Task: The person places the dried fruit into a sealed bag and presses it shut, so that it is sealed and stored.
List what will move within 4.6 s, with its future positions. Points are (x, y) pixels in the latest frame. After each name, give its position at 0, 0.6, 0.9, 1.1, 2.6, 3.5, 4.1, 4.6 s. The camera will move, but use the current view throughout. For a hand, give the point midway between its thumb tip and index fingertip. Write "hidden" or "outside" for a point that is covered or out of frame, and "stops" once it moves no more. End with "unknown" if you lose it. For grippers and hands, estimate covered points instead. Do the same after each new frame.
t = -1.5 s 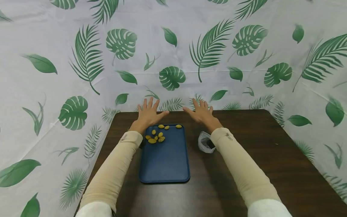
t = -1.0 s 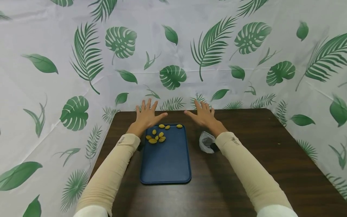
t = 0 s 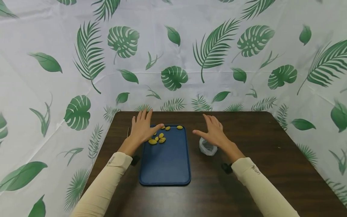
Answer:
left hand: (159, 116) (149, 122) (142, 128) (140, 131) (132, 145) (130, 144) (134, 146) (136, 147)
right hand: (200, 122) (206, 132) (207, 138) (207, 140) (210, 145) stops

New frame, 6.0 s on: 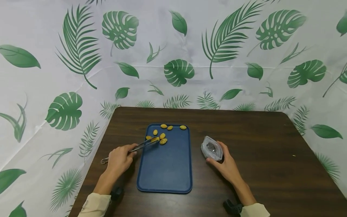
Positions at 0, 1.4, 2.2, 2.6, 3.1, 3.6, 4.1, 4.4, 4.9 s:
metal tongs: (131, 150) (139, 149) (147, 149) (149, 148) (153, 148) (158, 148) (161, 148) (162, 148) (166, 148)
yellow oval dried fruit: (155, 140) (163, 137) (172, 139) (174, 138) (178, 138) (183, 139) (186, 140) (188, 140) (191, 140)
left hand: (138, 147) (146, 147) (153, 148) (156, 147) (160, 147) (165, 147) (168, 147) (170, 148) (173, 147)

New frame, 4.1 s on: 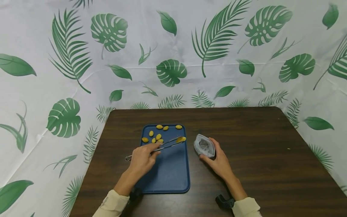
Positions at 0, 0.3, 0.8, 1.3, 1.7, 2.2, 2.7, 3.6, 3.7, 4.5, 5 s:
metal tongs: (156, 148) (158, 148) (161, 148) (164, 148) (166, 147) (167, 147) (170, 147) (174, 146) (175, 146) (178, 146) (178, 145)
yellow oval dried fruit: (181, 139) (183, 140) (186, 140) (189, 140) (191, 140) (192, 141) (195, 141) (198, 141) (199, 141) (201, 141) (202, 142)
left hand: (163, 148) (165, 148) (168, 147) (171, 147) (174, 146) (175, 147) (178, 146) (182, 145) (182, 145) (186, 145) (186, 144)

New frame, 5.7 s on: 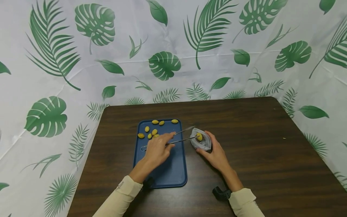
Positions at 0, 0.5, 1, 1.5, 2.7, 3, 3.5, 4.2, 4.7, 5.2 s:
metal tongs: (169, 140) (164, 140) (161, 141) (157, 141) (152, 142) (151, 142) (148, 143) (143, 143) (140, 144) (139, 145)
left hand: (178, 138) (172, 138) (169, 138) (165, 138) (159, 139) (158, 139) (155, 140) (150, 140) (147, 141) (147, 142)

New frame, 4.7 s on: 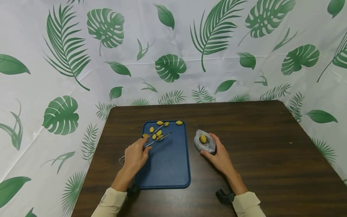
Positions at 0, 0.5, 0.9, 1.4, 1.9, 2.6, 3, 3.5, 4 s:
yellow oval dried fruit: (160, 137) (160, 137) (160, 137) (160, 137) (161, 137) (163, 134) (165, 132) (166, 130) (170, 129)

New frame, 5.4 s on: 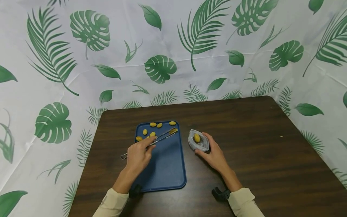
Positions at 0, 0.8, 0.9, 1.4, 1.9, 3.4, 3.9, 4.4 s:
metal tongs: (150, 143) (153, 143) (154, 143) (156, 143) (159, 142) (164, 141) (167, 140) (170, 140)
yellow oval dried fruit: (173, 131) (177, 132) (177, 132) (180, 132) (182, 132) (187, 132) (192, 132) (194, 134)
left hand: (158, 141) (162, 140) (162, 140) (164, 140) (167, 139) (173, 138) (176, 139) (179, 139)

